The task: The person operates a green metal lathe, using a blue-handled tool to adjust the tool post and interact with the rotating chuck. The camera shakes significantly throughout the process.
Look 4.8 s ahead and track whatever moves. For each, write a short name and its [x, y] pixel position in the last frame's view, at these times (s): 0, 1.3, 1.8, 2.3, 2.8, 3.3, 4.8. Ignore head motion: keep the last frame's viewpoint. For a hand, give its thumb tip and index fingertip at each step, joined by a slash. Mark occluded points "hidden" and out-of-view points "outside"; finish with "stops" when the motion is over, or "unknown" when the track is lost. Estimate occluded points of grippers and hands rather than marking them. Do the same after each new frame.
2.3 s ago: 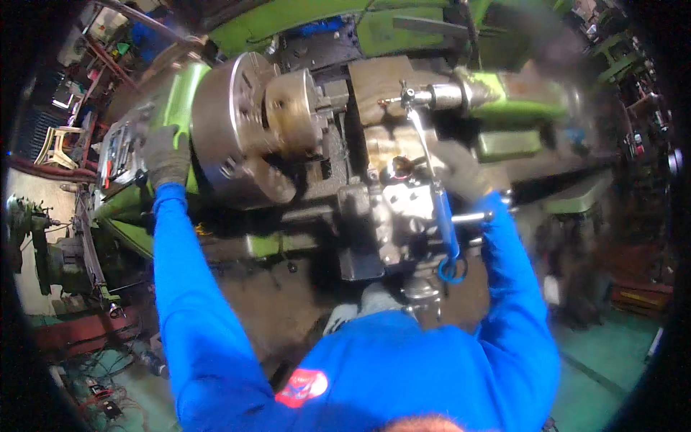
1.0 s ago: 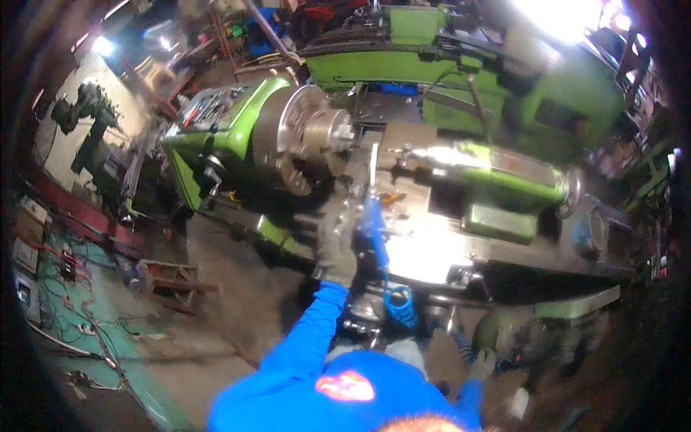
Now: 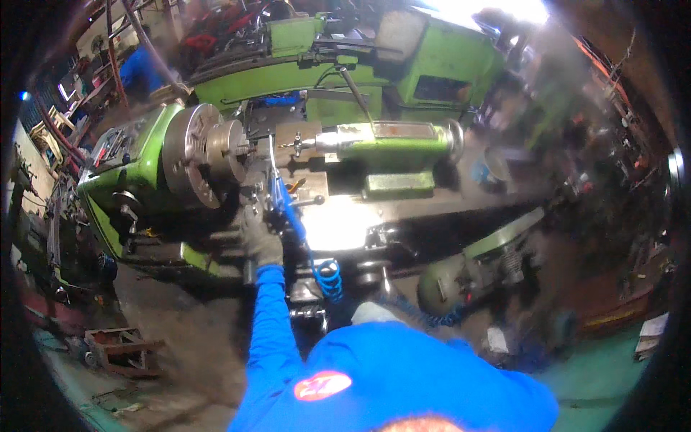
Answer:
tailstock handwheel: [455, 141] [456, 139] [445, 126] [445, 131] [449, 127] [449, 135] [449, 138]
left hand: [265, 224]/[250, 205] [251, 241]/[237, 232] [265, 225]/[252, 215] [270, 229]/[254, 217] [261, 230]/[254, 220] [238, 241]/[235, 231] [234, 243]/[233, 232]
right hand: [433, 329]/[433, 328] [465, 151]/[461, 152] [460, 134]/[457, 137] [464, 136]/[461, 141] [472, 143]/[468, 150] [468, 150]/[463, 155] [472, 227]/[466, 232]

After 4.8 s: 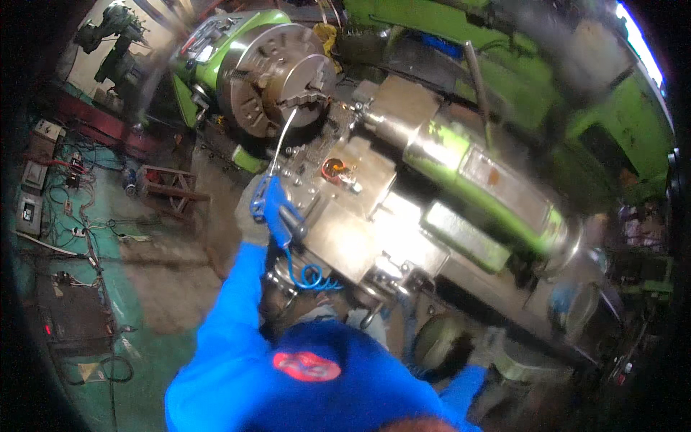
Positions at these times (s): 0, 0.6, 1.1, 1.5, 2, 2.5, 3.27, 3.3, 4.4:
tailstock handwheel: [566, 246] [566, 246] [566, 246] [566, 246] [566, 246] [566, 246] [564, 233] stops
left hand: [249, 191]/[260, 177] [268, 188]/[266, 171] [289, 192]/[281, 169] [287, 187]/[281, 166] [286, 189]/[279, 164] [285, 191]/[277, 166] [277, 176]/[281, 170] [277, 177]/[282, 171] [281, 186]/[280, 171]
right hand: [505, 333]/[499, 329] [435, 360]/[434, 360] [364, 390]/[365, 390] [374, 377]/[377, 376] [380, 378]/[381, 380] [460, 331]/[464, 328] [579, 237]/[570, 241] [580, 237]/[571, 241] [585, 243]/[585, 246]

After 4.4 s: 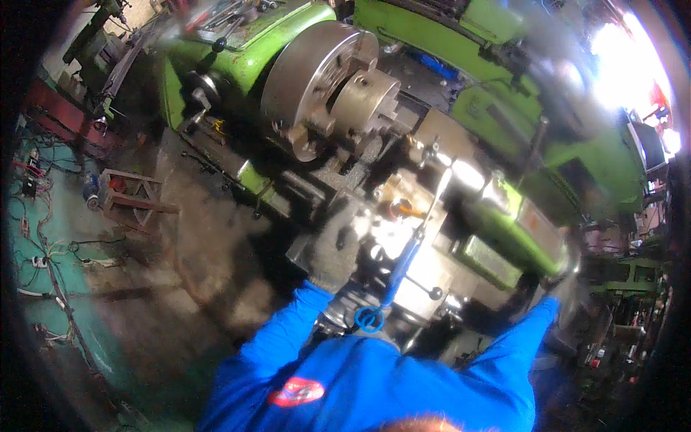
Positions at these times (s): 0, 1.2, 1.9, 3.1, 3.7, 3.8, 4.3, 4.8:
left hand: [356, 231]/[350, 212] [351, 234]/[346, 215] [363, 211]/[350, 184] [289, 307]/[289, 305] [278, 321]/[277, 317] [277, 324]/[275, 319] [273, 323]/[266, 320] [284, 308]/[282, 306]
right hand: [576, 264]/[572, 266] [569, 271]/[567, 258] [452, 234]/[465, 218] [410, 239]/[417, 225] [410, 242]/[415, 227] [410, 240]/[414, 226] [403, 229]/[406, 217] [418, 236]/[421, 224]

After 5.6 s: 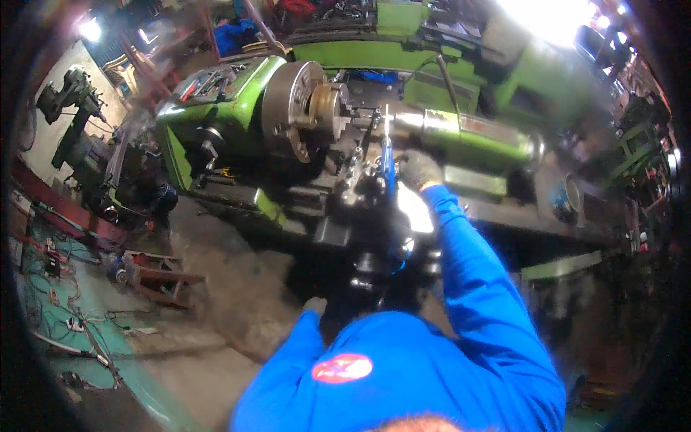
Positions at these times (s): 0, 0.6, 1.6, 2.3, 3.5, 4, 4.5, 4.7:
blue air blow gun: [388, 164] [388, 164] [388, 164] [388, 164] [388, 164] [417, 157] [580, 190] [573, 114]
thin bent metal control lever: [261, 213] [261, 213] [261, 213] [261, 213] [261, 213] [284, 216] [285, 231] [285, 231]
left hand: [324, 303]/[323, 305] [331, 325]/[329, 328] [332, 327]/[330, 327] [332, 294]/[331, 295] [282, 231]/[276, 229] [303, 245]/[292, 244] [322, 227]/[313, 219] [358, 186]/[348, 168]
right hand: [401, 162]/[402, 160] [386, 161]/[390, 158] [385, 161]/[387, 156] [402, 164]/[402, 159] [386, 184]/[409, 152] [398, 180]/[410, 167] [561, 193]/[568, 176] [568, 111]/[560, 97]

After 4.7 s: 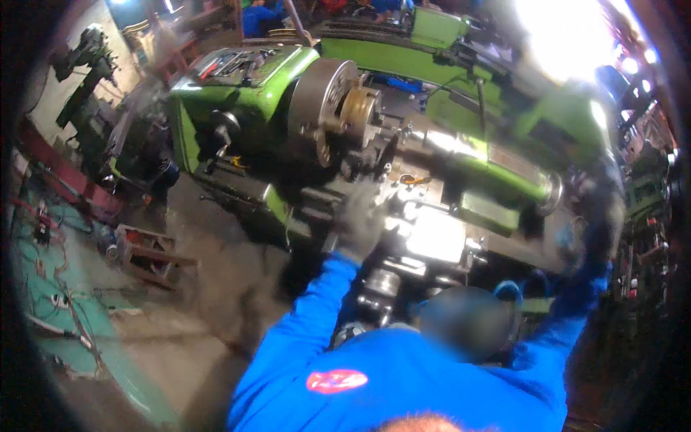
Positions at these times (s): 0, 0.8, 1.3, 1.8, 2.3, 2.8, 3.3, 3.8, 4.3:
blue air blow gun: [607, 178] [404, 151] [399, 153] [398, 153] [400, 147] [403, 134] [402, 147] [405, 155] [398, 156]
left hand: [384, 206]/[376, 185] [421, 204]/[409, 201] [408, 200]/[405, 198] [418, 205]/[412, 200] [423, 206]/[414, 195] [422, 206]/[409, 197] [418, 206]/[409, 198] [415, 205]/[408, 200] [427, 206]/[409, 201]
right hand: [604, 175]/[597, 156] [406, 158]/[406, 156] [402, 161]/[401, 154] [401, 159]/[401, 154] [400, 152]/[400, 149] [393, 137]/[401, 136] [395, 152]/[402, 147] [401, 160]/[408, 157] [401, 165]/[403, 158]

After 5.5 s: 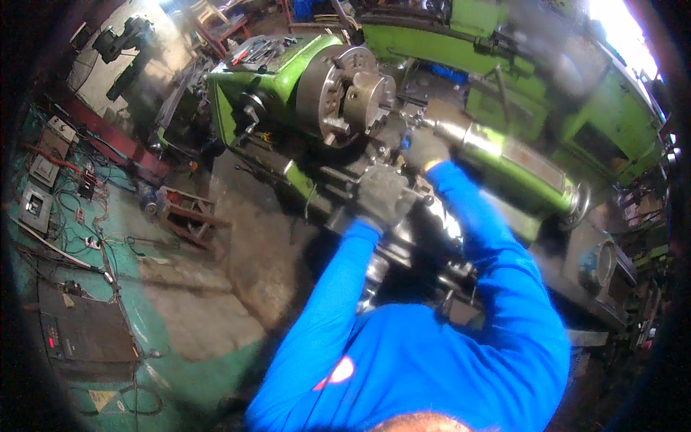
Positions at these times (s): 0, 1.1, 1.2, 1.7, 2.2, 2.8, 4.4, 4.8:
blue air blow gun: [406, 140] [429, 176] [428, 181] [427, 180] [428, 183] [428, 182] [420, 192] [420, 192]
small orange-handled brush: hidden [405, 162] [405, 162] [405, 162] [405, 162] [405, 162] [429, 174] [402, 142]
left hand: [411, 193]/[402, 186] [310, 207]/[317, 210] [312, 192]/[317, 194] [312, 192]/[301, 192] [315, 214]/[313, 206] [313, 218]/[314, 211] [320, 287]/[316, 280] [316, 297]/[312, 295]
right hand: [404, 146]/[411, 144] [409, 180]/[431, 158] [408, 180]/[431, 159] [407, 178]/[431, 158] [408, 180]/[435, 161] [409, 180]/[431, 158] [439, 167]/[442, 166] [418, 139]/[416, 135]

